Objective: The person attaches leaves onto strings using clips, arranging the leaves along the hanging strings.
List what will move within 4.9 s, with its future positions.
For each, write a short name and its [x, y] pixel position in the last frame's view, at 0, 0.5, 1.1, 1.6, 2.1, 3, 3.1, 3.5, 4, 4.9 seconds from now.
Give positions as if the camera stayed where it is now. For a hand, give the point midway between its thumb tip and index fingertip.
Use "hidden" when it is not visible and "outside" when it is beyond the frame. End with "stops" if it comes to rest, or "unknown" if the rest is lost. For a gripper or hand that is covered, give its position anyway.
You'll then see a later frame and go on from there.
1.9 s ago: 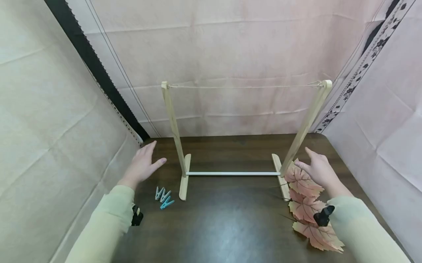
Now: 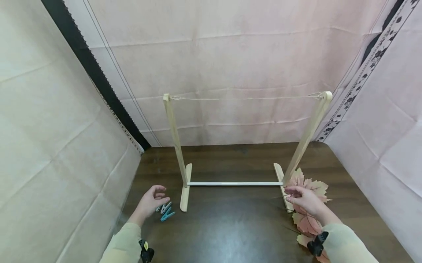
blue clothespin: [167, 215] [167, 215] [167, 215] [167, 215] [167, 215] [170, 215] [170, 215] [170, 215] [170, 214] [172, 196]
orange maple leaf: [309, 245] [309, 245] [309, 245] [309, 245] [309, 245] [309, 245] [309, 245] [333, 241] [335, 243] [331, 243]
left hand: [166, 193] [166, 206] [169, 211] [169, 213] [171, 210] [174, 212] [174, 212] [174, 213] [173, 210] [170, 194]
right hand: [284, 194] [283, 209] [284, 217] [285, 220] [288, 223] [284, 227] [283, 227] [282, 227] [281, 225] [282, 221]

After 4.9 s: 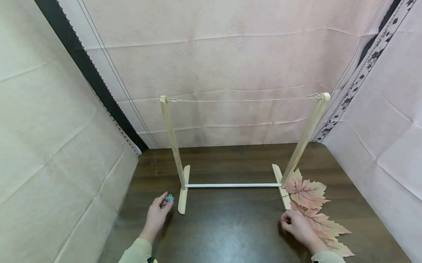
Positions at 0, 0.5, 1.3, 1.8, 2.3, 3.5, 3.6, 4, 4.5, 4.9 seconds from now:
blue clothespin: [169, 199] [166, 194] [166, 187] [164, 180] [163, 170] [156, 147] [155, 146] [156, 136] [152, 125] [150, 119]
orange maple leaf: [331, 247] [307, 245] [296, 240] [287, 234] [277, 223] hidden hidden [254, 195] [246, 191] [243, 186]
left hand: [168, 196] [165, 192] [164, 184] [162, 175] [162, 166] [153, 143] [153, 142] [153, 132] [150, 120] [146, 114]
right hand: [281, 222] [280, 215] [271, 205] [267, 196] [260, 194] unknown

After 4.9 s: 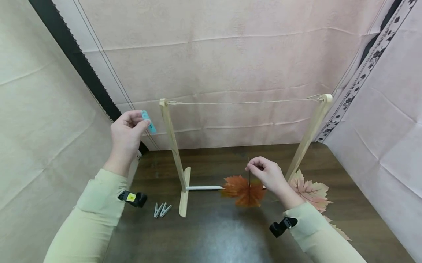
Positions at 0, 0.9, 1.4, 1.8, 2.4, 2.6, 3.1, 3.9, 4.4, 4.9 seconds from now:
blue clothespin: [149, 122] [145, 98] [156, 85] [170, 80] [184, 82] [187, 83] [192, 85] [191, 95] stops
orange maple leaf: [245, 191] [235, 182] [227, 177] [220, 174] [214, 169] [214, 168] [213, 166] [198, 156] [196, 152] [195, 149]
left hand: [146, 117] [142, 93] [154, 79] [168, 75] [182, 76] [186, 76] [190, 81] [189, 88] [189, 84] [190, 88]
right hand: [247, 166] [238, 154] [232, 146] [227, 142] [217, 136] [216, 135] [213, 132] [200, 121] [197, 117] [196, 115]

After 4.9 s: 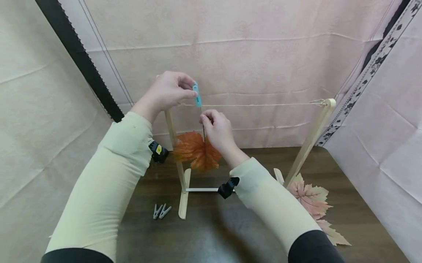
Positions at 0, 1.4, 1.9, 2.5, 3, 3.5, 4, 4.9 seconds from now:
blue clothespin: [197, 96] [199, 102] stops
left hand: [195, 90] [198, 94] [195, 95] [183, 94] [178, 104] [169, 117] [166, 133] [171, 155]
right hand: [200, 117] [200, 118] [207, 127] [219, 130] [228, 132] [235, 134] [236, 139] [246, 149]

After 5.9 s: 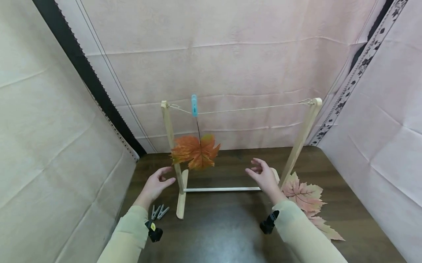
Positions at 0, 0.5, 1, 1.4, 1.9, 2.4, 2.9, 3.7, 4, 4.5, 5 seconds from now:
pale grey clothespin: [162, 212] [162, 212] [162, 212] [162, 212] [162, 212] [164, 211] [165, 211] [164, 200] [164, 202] [164, 200] [166, 198]
left hand: [172, 173] [169, 181] [167, 194] [165, 201] [165, 208] [167, 208] [166, 209] [162, 198] [163, 200] [164, 199] [167, 198]
right hand: [248, 164] [250, 169] [251, 174] [252, 176] [253, 177] [256, 180] [258, 189] [266, 197] [269, 200] [276, 205] [277, 205]

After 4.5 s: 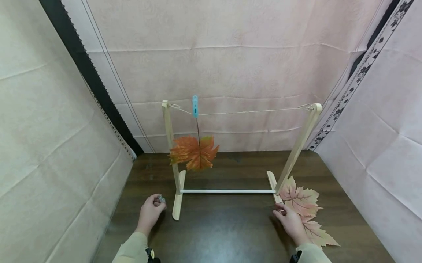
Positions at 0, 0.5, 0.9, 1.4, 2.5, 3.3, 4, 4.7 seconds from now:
pale grey clothespin: [161, 200] [163, 198] [166, 199] [165, 197] [156, 188] [145, 170] [142, 151] [141, 131]
orange maple leaf: [314, 232] [314, 232] [315, 232] [314, 230] [302, 221] [296, 218] [284, 206] [269, 197]
left hand: [161, 199] [164, 198] [164, 196] [163, 195] [152, 184] [139, 165] [137, 146] [138, 126]
right hand: [273, 208] [274, 208] [273, 209] [272, 213] [275, 195] [274, 184] [274, 178] [268, 170]

